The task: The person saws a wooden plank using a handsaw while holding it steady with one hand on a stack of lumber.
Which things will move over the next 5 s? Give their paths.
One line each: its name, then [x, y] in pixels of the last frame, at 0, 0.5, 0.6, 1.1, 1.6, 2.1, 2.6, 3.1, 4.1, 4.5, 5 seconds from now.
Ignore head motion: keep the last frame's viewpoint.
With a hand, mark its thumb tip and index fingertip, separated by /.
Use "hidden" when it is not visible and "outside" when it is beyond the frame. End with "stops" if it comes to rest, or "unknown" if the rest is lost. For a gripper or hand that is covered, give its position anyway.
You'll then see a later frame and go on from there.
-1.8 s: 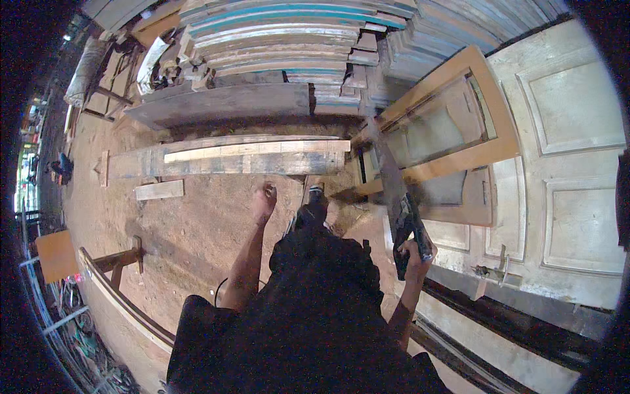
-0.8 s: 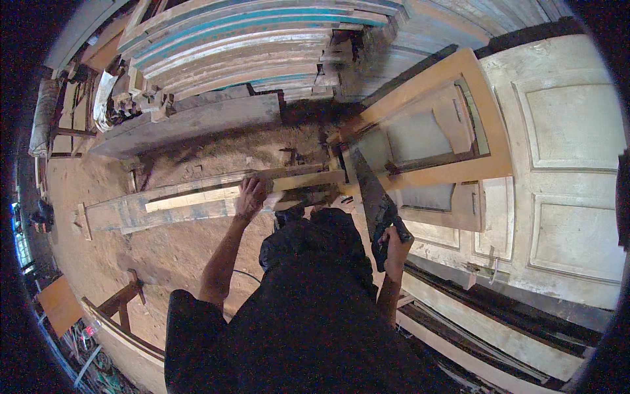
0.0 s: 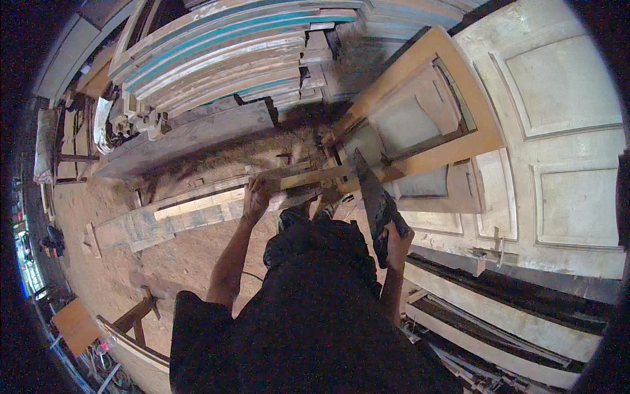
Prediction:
handsaw with black handle: [377, 203] [378, 202] [380, 203] [375, 195] [351, 179] [340, 180] [342, 178] [322, 163] [334, 168] [332, 158] [334, 168]
long pale wooden plank: [254, 190] [254, 189] [257, 189] [253, 189] [259, 193] [260, 194] [259, 197] [244, 205] [256, 199] stops
left hand: [270, 194]/[271, 182] [274, 189]/[273, 179] [278, 188]/[275, 175] [298, 161]/[289, 151] [313, 173]/[301, 166] [315, 173]/[303, 169] [312, 176]/[301, 170] [304, 180]/[294, 171] [311, 176]/[304, 172] [312, 176]/[303, 171] [308, 177]/[302, 177]
right hand: [389, 222]/[387, 230] [390, 221]/[388, 229] [391, 221]/[389, 229] [386, 219]/[386, 217] [358, 220]/[368, 198] [346, 225]/[358, 201] [349, 225]/[358, 202] [338, 199]/[346, 178] [343, 210]/[355, 188] [341, 194]/[351, 175] [343, 207]/[356, 188]

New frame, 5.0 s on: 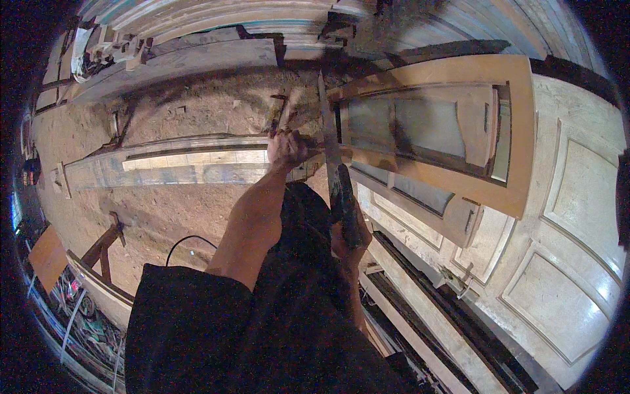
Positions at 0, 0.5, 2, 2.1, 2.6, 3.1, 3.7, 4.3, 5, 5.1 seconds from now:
handsaw with black handle: [336, 165] [336, 166] [338, 163] [333, 148] [339, 158] [338, 160] [344, 150] [337, 162] [341, 153] [339, 155]
left hand: [300, 146]/[293, 141] [302, 149]/[295, 139] [303, 148]/[296, 138] [305, 148]/[297, 139] [303, 148]/[296, 141] [307, 146]/[300, 138] [317, 149]/[301, 141] [303, 146]/[297, 139] stops
right hand: [334, 219]/[355, 198] [332, 220]/[355, 197] [335, 214]/[351, 190] [331, 198]/[349, 175] [338, 209]/[357, 191] [334, 215]/[355, 194] [349, 201]/[362, 181] [341, 218]/[357, 196] [345, 209]/[358, 190] [344, 213]/[357, 194]

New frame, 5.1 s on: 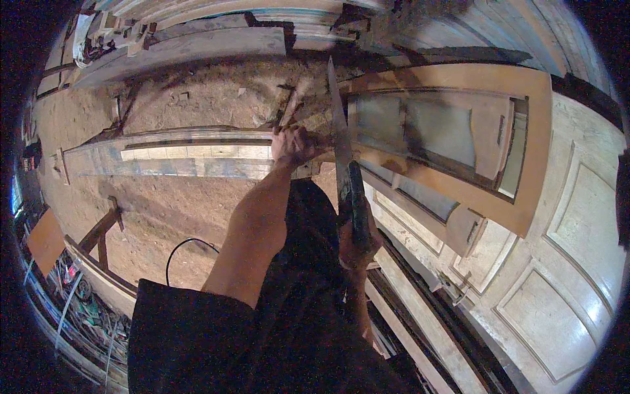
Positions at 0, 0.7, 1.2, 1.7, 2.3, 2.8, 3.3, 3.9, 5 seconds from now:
handsaw with black handle: [346, 158] [342, 165] [355, 142] [344, 174] [340, 156] [340, 149] [335, 161] [334, 167] [340, 187]
left hand: [310, 144]/[301, 138] [308, 142]/[302, 134] [310, 145]/[301, 138] [308, 143]/[302, 135] [311, 147]/[303, 133] [314, 145]/[302, 129] [312, 150]/[303, 132] [305, 146]/[294, 128] [299, 147]/[291, 125]
right hand: [347, 219]/[363, 199] [337, 221]/[357, 200] [356, 194]/[372, 173] [345, 244]/[358, 223] [333, 214]/[352, 190] [332, 214]/[350, 191] [325, 220]/[348, 192] [324, 231]/[345, 204] [324, 255]/[349, 222]

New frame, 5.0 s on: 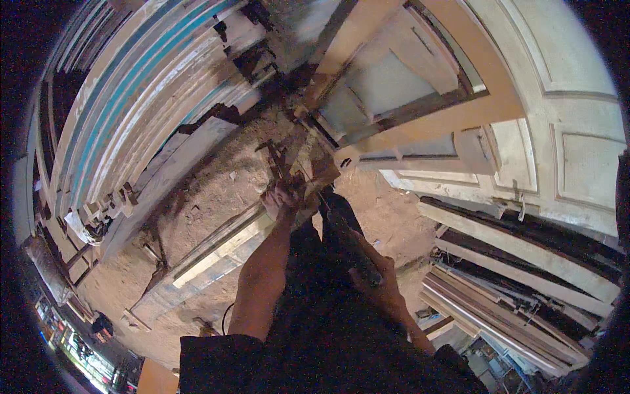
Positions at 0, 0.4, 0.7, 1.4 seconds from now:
handsaw with black handle: [327, 209] [336, 212] [333, 209] [338, 215]
left hand: [297, 190]/[278, 179] [298, 190]/[284, 173] [302, 197]/[288, 172] [298, 194]/[291, 174]
right hand: [351, 268]/[354, 230] [360, 262]/[358, 230] [364, 258]/[360, 228] [365, 261]/[365, 233]

